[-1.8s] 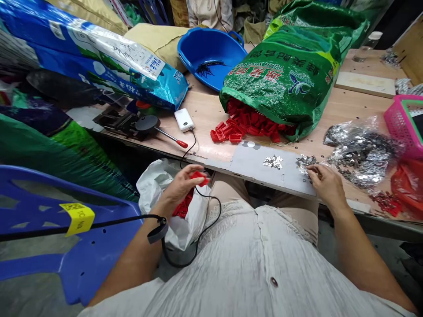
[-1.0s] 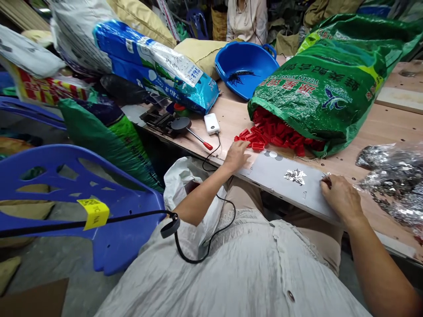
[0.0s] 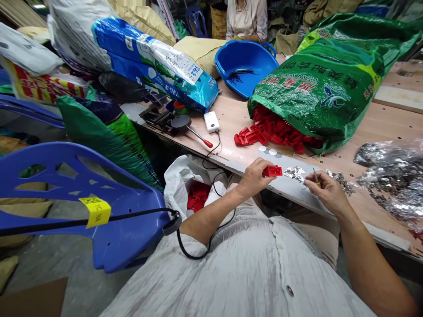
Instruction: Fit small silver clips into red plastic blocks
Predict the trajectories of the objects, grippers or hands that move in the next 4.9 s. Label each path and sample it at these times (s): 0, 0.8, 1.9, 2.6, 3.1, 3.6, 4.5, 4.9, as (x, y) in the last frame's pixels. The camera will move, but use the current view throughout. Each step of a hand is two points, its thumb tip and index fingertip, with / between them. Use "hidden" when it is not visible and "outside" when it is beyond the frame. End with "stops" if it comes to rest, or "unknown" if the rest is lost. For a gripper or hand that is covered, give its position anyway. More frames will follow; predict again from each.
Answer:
red plastic block: (273, 172) (285, 186) (285, 190) (286, 201) (287, 204) (280, 189) (279, 189) (277, 184)
small metal pick tool: (315, 175) (306, 184) (310, 186) (304, 195) (306, 197) hidden hidden hidden
left hand: (275, 176)/(274, 168) (286, 189)/(288, 184) (285, 193)/(289, 187) (291, 206)/(293, 199) (291, 215)/(289, 200) (285, 198)/(280, 187) (287, 198)/(281, 187) (284, 191)/(280, 182)
right hand: (304, 181)/(306, 180) (298, 185)/(298, 185) (298, 188)/(296, 187) (293, 199)/(295, 196) (296, 207)/(295, 199) (311, 172)/(308, 170) (298, 176)/(298, 176) (303, 174)/(302, 174)

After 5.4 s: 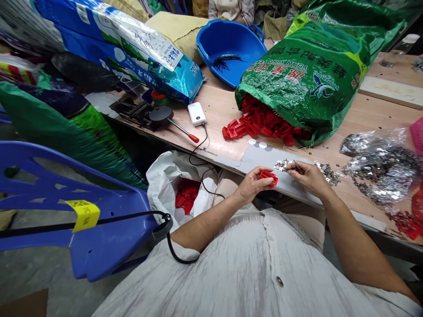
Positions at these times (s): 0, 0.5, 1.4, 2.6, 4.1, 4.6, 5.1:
red plastic block: (268, 177) (270, 174) (269, 175) (268, 175) (216, 172) hidden hidden
left hand: (274, 180)/(271, 172) (276, 177)/(273, 164) (276, 185)/(276, 173) (275, 185)/(275, 175) (223, 172)/(217, 165) (197, 175)/(194, 168) (241, 140)/(240, 128)
right hand: (288, 171)/(285, 170) (283, 181)/(278, 184) (285, 185)/(280, 180) (281, 184)/(277, 181) (317, 177)/(315, 175) (313, 173)/(312, 173) (316, 174)/(315, 170)

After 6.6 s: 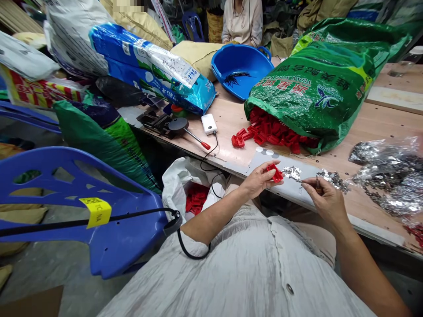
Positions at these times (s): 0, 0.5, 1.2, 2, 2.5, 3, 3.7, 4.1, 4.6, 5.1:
red plastic block: (275, 173) (280, 183) (282, 188) (286, 199) (281, 191) (276, 186) (281, 182) (284, 182) (278, 180) (277, 181)
small metal pick tool: (311, 181) (296, 186) (301, 186) (302, 192) (308, 184) (304, 183) (298, 182) (297, 189) (296, 182) (287, 188)
left hand: (279, 170)/(279, 164) (289, 193)/(286, 177) (290, 196)/(288, 185) (294, 210)/(292, 196) (288, 201)/(282, 188) (284, 195)/(279, 183) (285, 186)/(284, 171) (287, 186)/(288, 172) (286, 191)/(283, 177) (280, 189)/(286, 178)
right hand: (304, 184)/(303, 184) (292, 187)/(289, 186) (291, 189)/(293, 189) (293, 198)/(295, 197) (297, 189)/(297, 188) (301, 177)/(303, 179) (295, 184)/(293, 183) (292, 191)/(289, 191) (297, 189)/(289, 179) (289, 190)/(284, 187)

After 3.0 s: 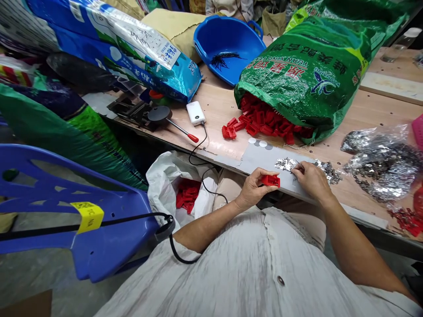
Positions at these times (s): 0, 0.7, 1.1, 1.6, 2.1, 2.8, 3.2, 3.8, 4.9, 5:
red plastic block: (270, 180) (276, 176) (279, 176) (273, 174) (271, 174) (271, 174) (269, 174) (274, 179) hidden hidden
small metal pick tool: (298, 176) (293, 176) (292, 183) (290, 175) (281, 181) (280, 182) (289, 178) (285, 179) hidden hidden
left hand: (279, 190)/(273, 177) (280, 181)/(278, 164) (283, 181)/(283, 165) (280, 185)/(278, 171) (275, 183)/(280, 171) (275, 182)/(279, 173) (276, 183)/(275, 172) (272, 170)/(275, 174) (191, 192)/(189, 180) (201, 180)/(199, 170)
right hand: (294, 169)/(296, 171) (290, 178)/(287, 176) (288, 186)/(284, 186) (291, 182)/(284, 172) (283, 183)/(278, 181) (280, 182)/(275, 182) (289, 181)/(285, 177) (281, 185)/(275, 173) (322, 173)/(321, 172) (321, 172)/(320, 172)

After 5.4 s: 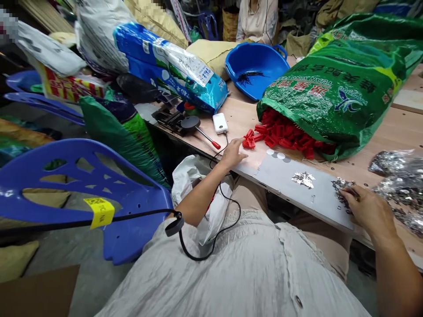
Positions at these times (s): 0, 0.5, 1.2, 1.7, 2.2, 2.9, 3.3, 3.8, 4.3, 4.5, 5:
red plastic block: (250, 142) (252, 142) (274, 177) (289, 189) (292, 195) (295, 198) (294, 204) (296, 209) (288, 192) stops
small metal pick tool: hidden hidden (340, 188) (306, 191) (306, 194) (316, 193) (311, 197) (312, 202) (319, 189) (321, 185) (325, 175)
left hand: (247, 156)/(246, 139) (253, 151)/(255, 150) (281, 183)/(275, 178) (294, 195)/(294, 186) (297, 199)/(297, 193) (300, 204)/(300, 197) (302, 211)/(299, 203) (301, 222)/(295, 206) (293, 201)/(284, 188) stops

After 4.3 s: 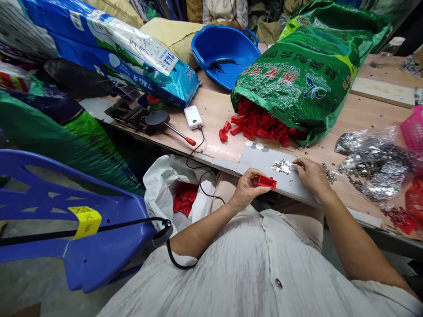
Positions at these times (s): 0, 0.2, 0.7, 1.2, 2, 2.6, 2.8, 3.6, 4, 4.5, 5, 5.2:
small metal pick tool: (294, 175) (296, 171) (300, 161) (296, 168) (286, 182) (286, 187) (287, 187) (285, 181) (276, 183) (274, 183) (281, 179) (279, 177)
left hand: (272, 190)/(263, 178) (271, 189)/(263, 176) (272, 189)/(264, 176) (275, 188)/(266, 176) (273, 183)/(271, 170) (275, 184)/(275, 169) (275, 184)/(276, 169) (271, 184)/(275, 172) (270, 184)/(276, 175) (268, 184)/(275, 176) (271, 185)/(271, 174) (270, 177)/(265, 178)
right hand: (295, 165)/(293, 165) (291, 163)/(290, 164) (297, 166)/(296, 164) (290, 172)/(288, 171) (285, 183)/(280, 183) (283, 187)/(277, 187) (283, 188)/(279, 188) (284, 185)/(279, 178) (279, 185)/(273, 182) (277, 184)/(272, 183) (282, 184)/(277, 180) (280, 187)/(274, 175)

